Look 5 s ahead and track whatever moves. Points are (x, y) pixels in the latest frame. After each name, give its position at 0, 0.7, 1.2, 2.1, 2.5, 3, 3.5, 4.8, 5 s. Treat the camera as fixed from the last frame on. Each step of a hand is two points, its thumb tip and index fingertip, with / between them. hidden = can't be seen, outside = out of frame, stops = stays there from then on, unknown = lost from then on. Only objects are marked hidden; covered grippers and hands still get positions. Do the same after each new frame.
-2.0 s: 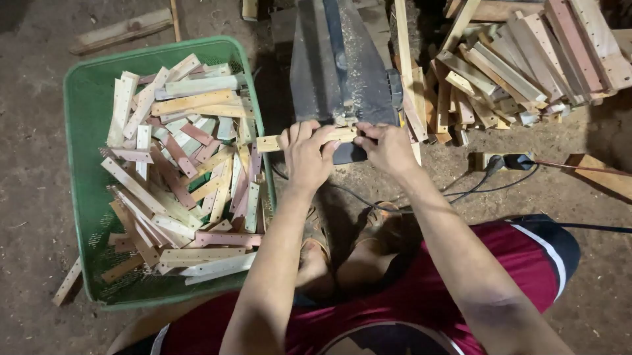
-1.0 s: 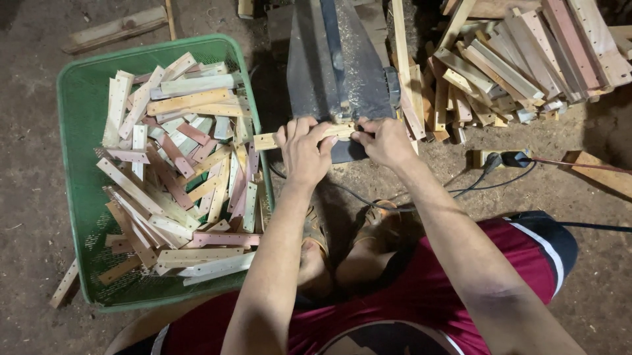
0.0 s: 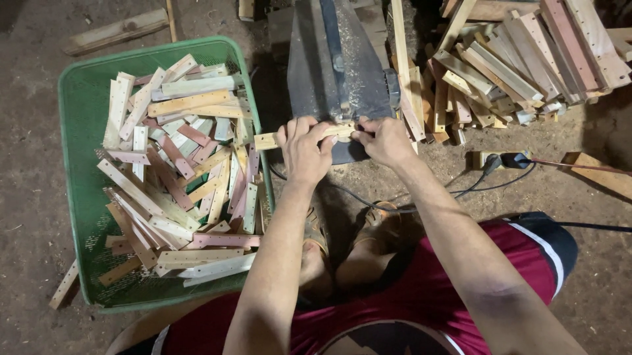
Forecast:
pale wooden slat with holes: (305, 136) (305, 135) (304, 133) (304, 132) (304, 132) (304, 149) (448, 101) (509, 69) (509, 69)
left hand: (334, 139)/(329, 129) (333, 138)/(327, 129) (332, 137)/(328, 126) (331, 133)/(327, 124) (332, 134)/(328, 124) (333, 155)/(331, 144) (469, 177)/(467, 155) (297, 158)/(293, 158) (300, 147)/(300, 148)
right hand: (357, 140)/(357, 129) (353, 140)/(355, 129) (355, 138)/(357, 128) (358, 138)/(359, 128) (355, 137)/(357, 126) (354, 152)/(354, 143) (467, 148)/(484, 142) (413, 138)/(416, 139) (428, 142)/(428, 148)

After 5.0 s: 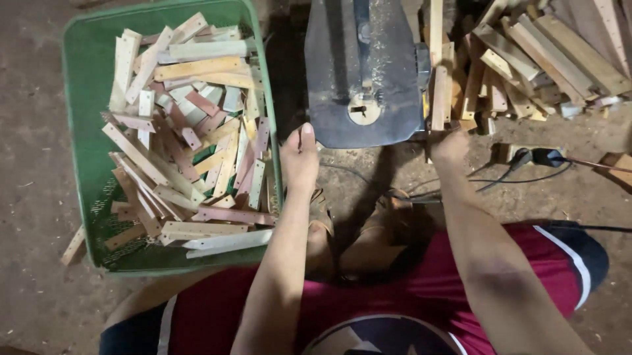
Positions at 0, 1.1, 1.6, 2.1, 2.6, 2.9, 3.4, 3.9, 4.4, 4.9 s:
pinkish beige wooden slat: hidden (347, 165) (361, 159) hidden hidden hidden hidden hidden (351, 147) (355, 146)
left hand: (312, 126)/(312, 126) (313, 122)/(310, 124) (312, 122)/(310, 122) (312, 120)/(310, 120) (313, 120)/(312, 119) (313, 121)/(312, 119) (313, 121)/(310, 119) (312, 121)/(308, 119) (314, 125)/(307, 123) (220, 160)/(224, 162)
right hand: (451, 129)/(450, 134) (367, 187)/(366, 183) (376, 165)/(374, 163) (369, 169)/(367, 168) (365, 167)/(363, 164) (363, 169)/(361, 167) (363, 158)/(365, 155) (363, 159)/(370, 159) (359, 169)/(375, 161) (320, 205)/(323, 201)

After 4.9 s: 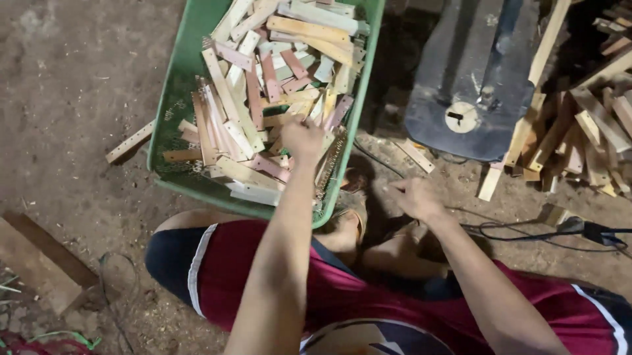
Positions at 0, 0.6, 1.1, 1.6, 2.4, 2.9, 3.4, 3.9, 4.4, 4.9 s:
light tan wooden slat with holes: hidden hidden (306, 119) (404, 138) (413, 115) (412, 113) stops
left hand: (311, 120)/(312, 123) (291, 124)/(285, 112) (303, 128)/(301, 111) (428, 157)/(442, 129) (449, 132)/(453, 117) (449, 128)/(453, 114) stops
right hand: (386, 195)/(387, 193) (333, 168)/(334, 163) (329, 106)/(325, 102) (467, 151)/(480, 139) (471, 136)/(473, 126) (469, 134)/(473, 123) (467, 135)/(468, 124) (466, 133)/(469, 123) (469, 129)/(471, 122) (469, 128)/(472, 119)

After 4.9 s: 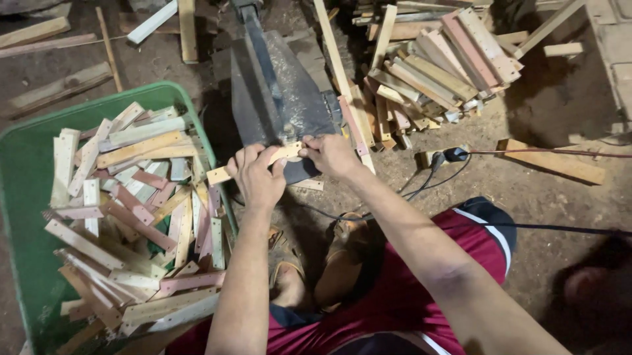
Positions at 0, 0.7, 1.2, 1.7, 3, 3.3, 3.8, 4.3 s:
left hand: (284, 162)/(278, 152) (281, 159)/(275, 149) (280, 158)/(275, 148) (279, 158)/(275, 148) (232, 160)/(236, 153) (289, 167)/(277, 148) (286, 164)/(281, 153) (283, 162)/(279, 153)
right hand: (302, 152)/(301, 143) (304, 151)/(305, 141) (302, 151)/(303, 141) (302, 151)/(305, 141) (305, 173)/(305, 163) (306, 166)/(306, 153) (305, 160)/(304, 150) (306, 159)/(305, 148)

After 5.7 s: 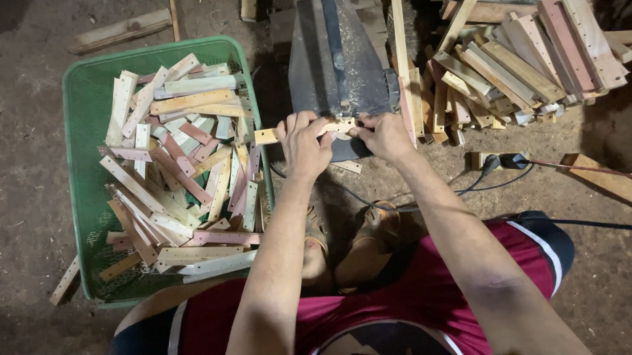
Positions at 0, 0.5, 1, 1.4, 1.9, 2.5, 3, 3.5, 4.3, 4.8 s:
light tan wooden slat with holes: (305, 131) (305, 130) (305, 129) (305, 130) (322, 151) (555, 29) (548, 61) stops
yellow wooden slat with holes: (220, 190) (220, 190) (220, 190) (220, 190) hidden hidden hidden hidden hidden (199, 189)
left hand: (331, 134)/(328, 125) (330, 133)/(331, 123) (330, 132)/(329, 123) (331, 133)/(327, 124) (356, 163)/(359, 148) (561, 78)/(564, 61) (529, 118)/(528, 94) (228, 174)/(228, 168) (206, 200)/(209, 201) (180, 216)/(193, 206)
right hand: (355, 140)/(358, 127) (353, 138)/(358, 125) (353, 135)/(357, 123) (355, 134)/(358, 122) (364, 163)/(366, 146) (562, 81)/(566, 83) (541, 94)/(550, 86) (267, 191)/(264, 186) (237, 200)/(236, 192) (222, 176)/(229, 150)

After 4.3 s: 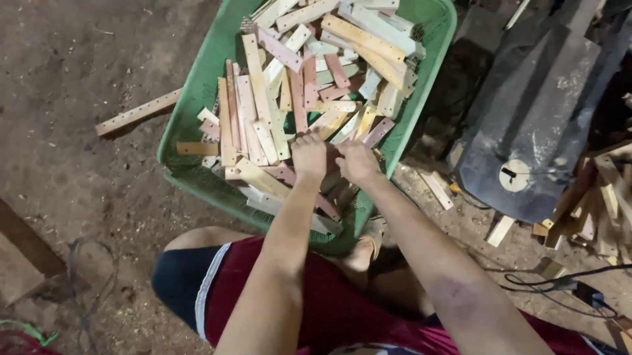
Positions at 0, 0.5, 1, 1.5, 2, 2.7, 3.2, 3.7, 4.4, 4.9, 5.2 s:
yellow wooden slat with holes: hidden (354, 139) (495, 190) (493, 174) (489, 167) (489, 166) (488, 165) (490, 163) (490, 162) (490, 159) (497, 182)
left hand: (312, 140)/(311, 142) (315, 150)/(325, 146) (494, 205)/(499, 185) (508, 196)/(518, 181) (508, 188)/(518, 177) (512, 188)/(521, 177) (512, 186)/(520, 175) (511, 183)/(518, 172) (510, 181)/(519, 171) (511, 179)/(517, 169) (504, 197)/(513, 186)
right hand: (336, 159)/(336, 150) (380, 140)/(398, 119) (518, 216)/(532, 202) (517, 201)/(527, 189) (512, 196)/(519, 188) (511, 195)/(516, 187) (513, 193)/(518, 185) (515, 193)/(519, 187) (516, 189)/(522, 182) (517, 188)/(522, 181) (533, 212)/(533, 202)

